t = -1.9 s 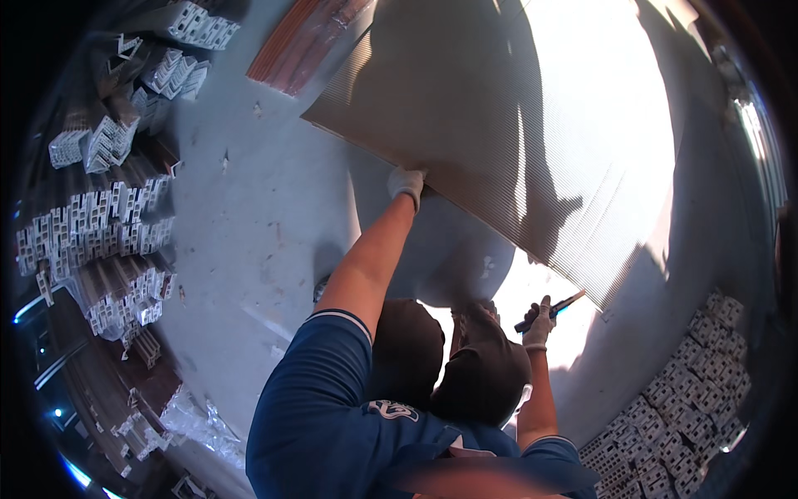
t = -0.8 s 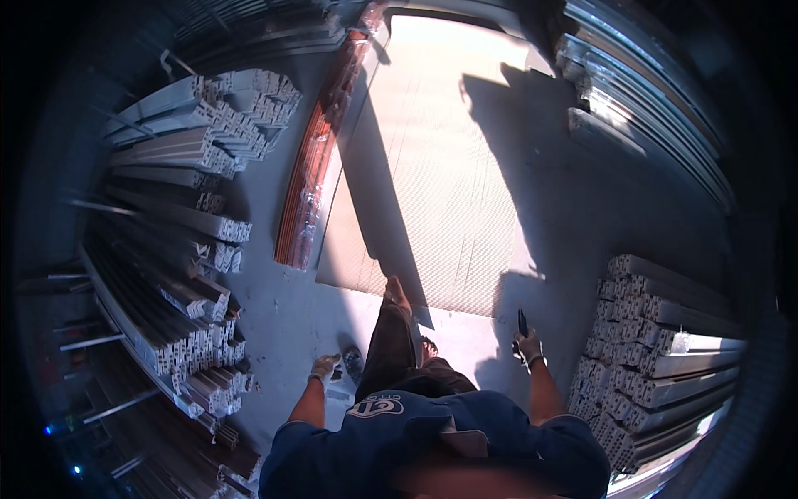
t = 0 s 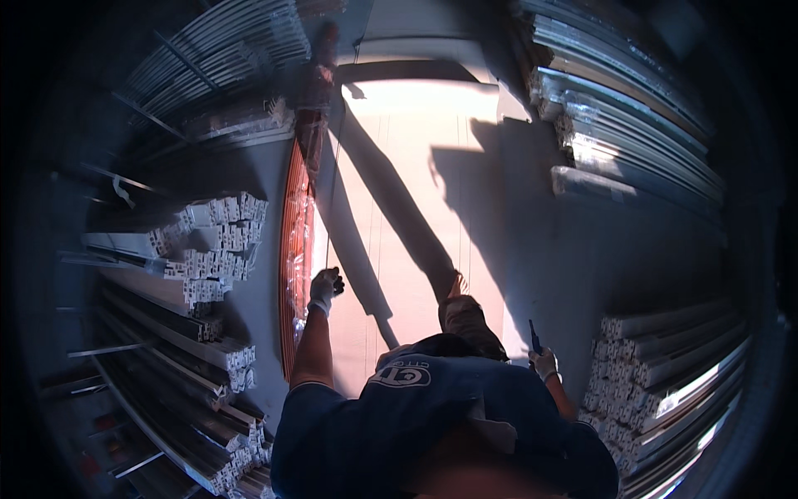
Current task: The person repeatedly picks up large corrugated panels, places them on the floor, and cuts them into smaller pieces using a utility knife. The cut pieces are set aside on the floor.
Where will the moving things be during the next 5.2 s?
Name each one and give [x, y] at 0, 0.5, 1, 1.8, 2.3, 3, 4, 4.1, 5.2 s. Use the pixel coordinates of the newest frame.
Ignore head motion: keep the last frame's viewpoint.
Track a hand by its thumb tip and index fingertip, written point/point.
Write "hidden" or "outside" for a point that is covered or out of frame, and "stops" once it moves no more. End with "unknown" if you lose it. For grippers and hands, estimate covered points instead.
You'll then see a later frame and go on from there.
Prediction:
blue utility knife: [535, 341] [557, 147] [580, 155] [606, 113] [581, 92] hidden [509, 94] [507, 93] [453, 65]
large corrugated cardboard sheet: [418, 206] [418, 206] [418, 206] [418, 206] [418, 206] [418, 206] [418, 86] [417, 84] [413, 71]
left hand: [336, 268]/[337, 272] [387, 273]/[388, 280] [408, 80]/[406, 86] [475, 95]/[474, 103] [502, 77]/[500, 79] [431, 56]/[436, 59] [341, 95]/[330, 105] [338, 93]/[328, 102] [406, 81]/[406, 76]
right hand: [530, 345]/[534, 344] [556, 155]/[558, 154] [582, 158]/[583, 161] [606, 117]/[607, 119] [578, 96]/[581, 100] [483, 69]/[480, 70] [506, 98]/[509, 103] [504, 96]/[507, 101] [449, 68]/[449, 69]

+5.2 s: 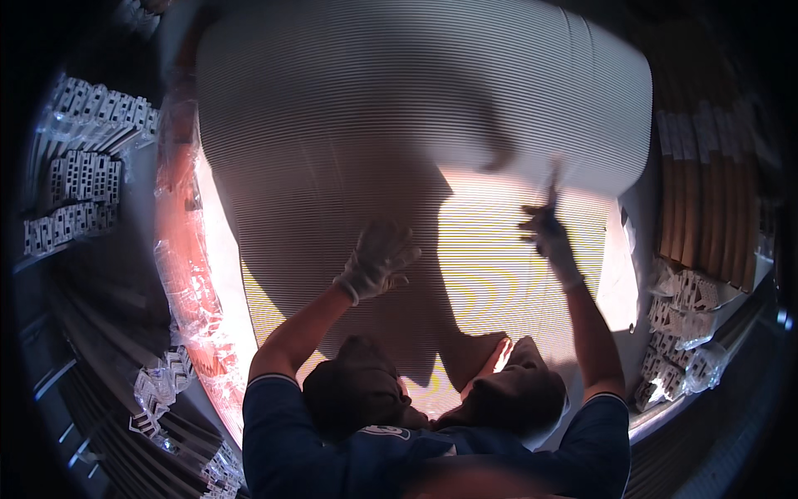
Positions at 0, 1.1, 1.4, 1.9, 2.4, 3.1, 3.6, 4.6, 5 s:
blue utility knife: [551, 200] [588, 110] [659, 47] [601, 54] [642, 24] [613, 57] [604, 71] [607, 81] [606, 82]
large corrugated cardboard sheet: [418, 200] [421, 175] [437, 127] [476, 78] [484, 5] [465, 58] [456, 56] [400, 62] [426, 69]
left hand: [395, 248]/[395, 217] [400, 147]/[390, 117] [392, 161]/[385, 131] [364, 151]/[353, 143] outside [389, 55]/[383, 38] [346, 48]/[324, 36] [257, 80]/[223, 96] [244, 91]/[228, 104]
right hand: [540, 213]/[535, 207] [583, 131]/[586, 135] [635, 52]/[637, 54] [597, 56]/[601, 69] [627, 17]/[622, 16] [601, 57]/[602, 62] [594, 74]/[593, 82] [600, 83]/[600, 93] [599, 86]/[602, 98]

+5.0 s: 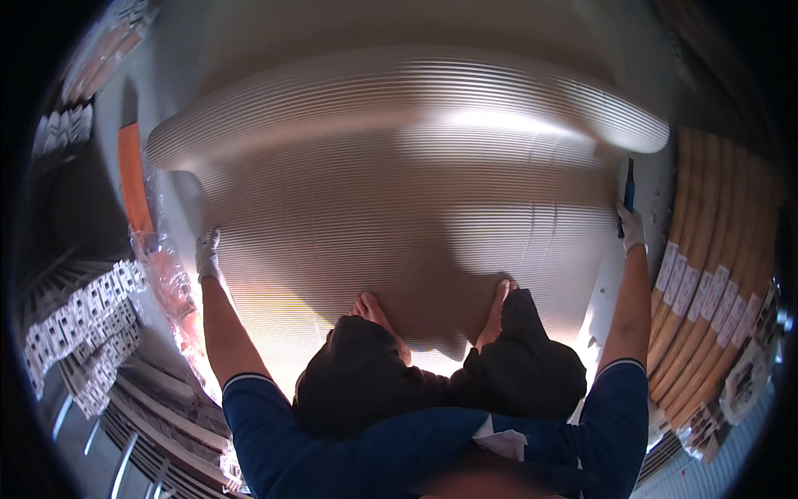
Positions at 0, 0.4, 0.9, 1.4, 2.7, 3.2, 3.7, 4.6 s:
blue utility knife: [628, 193] [630, 199] [628, 196] [677, 192] [224, 240] [233, 240] [315, 230] [435, 222]
large corrugated cardboard sheet: [411, 200] [428, 203] [430, 202] [397, 208] [327, 190] [340, 184] [364, 186] [377, 197]
left hand: [215, 229]/[204, 233] [215, 226]/[198, 234] [214, 223]/[198, 231] [228, 223]/[209, 230] [224, 215]/[225, 214] [225, 215]/[226, 219] [225, 211]/[225, 221] [395, 233]/[385, 204]
right hand: [618, 201]/[617, 211] [618, 204]/[617, 213] [618, 202]/[617, 211] [659, 200]/[661, 204] [244, 240]/[228, 228] [258, 236]/[237, 226] [348, 236]/[321, 219] [479, 223]/[441, 209]

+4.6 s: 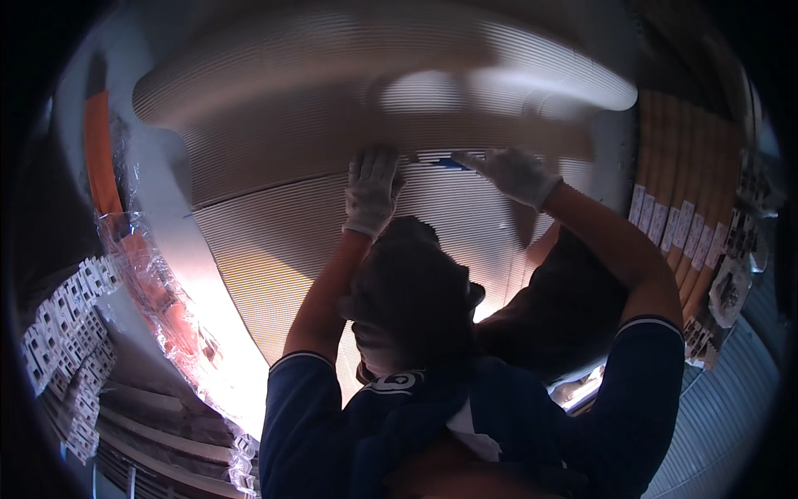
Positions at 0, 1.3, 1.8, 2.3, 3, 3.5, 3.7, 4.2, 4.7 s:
blue utility knife: [449, 162] [589, 166] [648, 157] [598, 145] [612, 134] [613, 153] [590, 158] [593, 160] [624, 161]
large corrugated cardboard sheet: [387, 143] [457, 133] [452, 120] [447, 117] [450, 89] [447, 100] [432, 108] [426, 112] [401, 80]
left hand: [406, 177]/[397, 149] [382, 180]/[370, 150] [377, 166]/[367, 138] [236, 195]/[204, 198] [356, 161]/[343, 140] [346, 190]/[338, 172] [338, 194]/[336, 176] [350, 186]/[336, 169] [338, 133]/[346, 131]
right hand: [490, 162]/[455, 150] [613, 170]/[599, 160] [646, 166]/[647, 161] [586, 149]/[581, 151] [600, 132]/[591, 140] [599, 152]/[592, 161] [581, 161]/[576, 167] [581, 163]/[576, 166] [613, 155]/[607, 157]

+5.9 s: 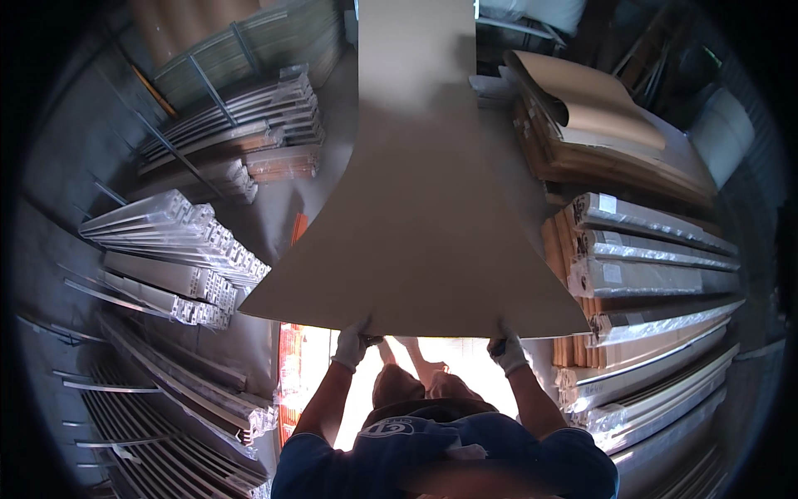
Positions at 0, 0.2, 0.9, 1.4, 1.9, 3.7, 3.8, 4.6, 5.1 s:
blue utility knife: [496, 346] [491, 393] outside outside outside outside stops
large corrugated cardboard sheet: [415, 212] [414, 244] [388, 430] outside outside outside outside stops
left hand: [364, 317]/[372, 313] [355, 363]/[363, 358] [333, 496]/[342, 491] outside outside outside stops
right hand: [504, 320]/[502, 329] [500, 365]/[498, 370] outside outside outside outside outside outside outside

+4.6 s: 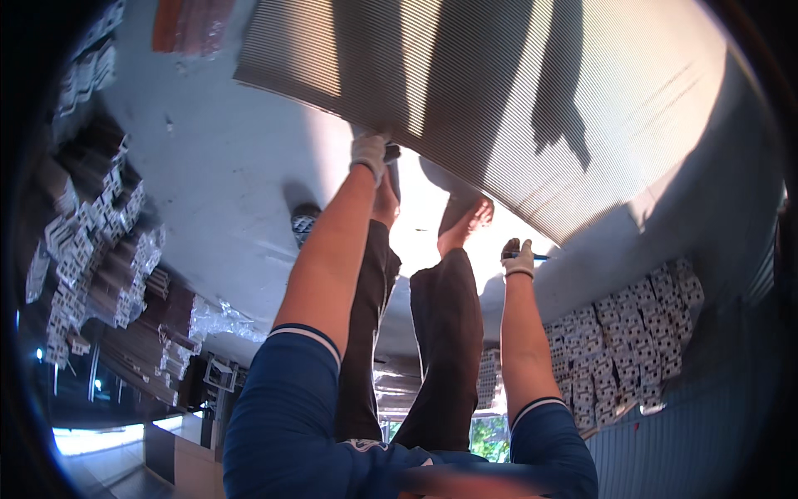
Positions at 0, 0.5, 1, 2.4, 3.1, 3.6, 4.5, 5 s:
blue utility knife: [534, 257] [529, 267] [556, 280] hidden hidden hidden hidden hidden
large corrugated cardboard sheet: [486, 87] [480, 107] outside outside outside outside outside hidden
left hand: [390, 129]/[390, 128] [385, 129]/[384, 128] [370, 175]/[365, 188] unknown
right hand: [531, 239]/[521, 240] [527, 250]/[515, 252] [549, 276]/[536, 283] unknown

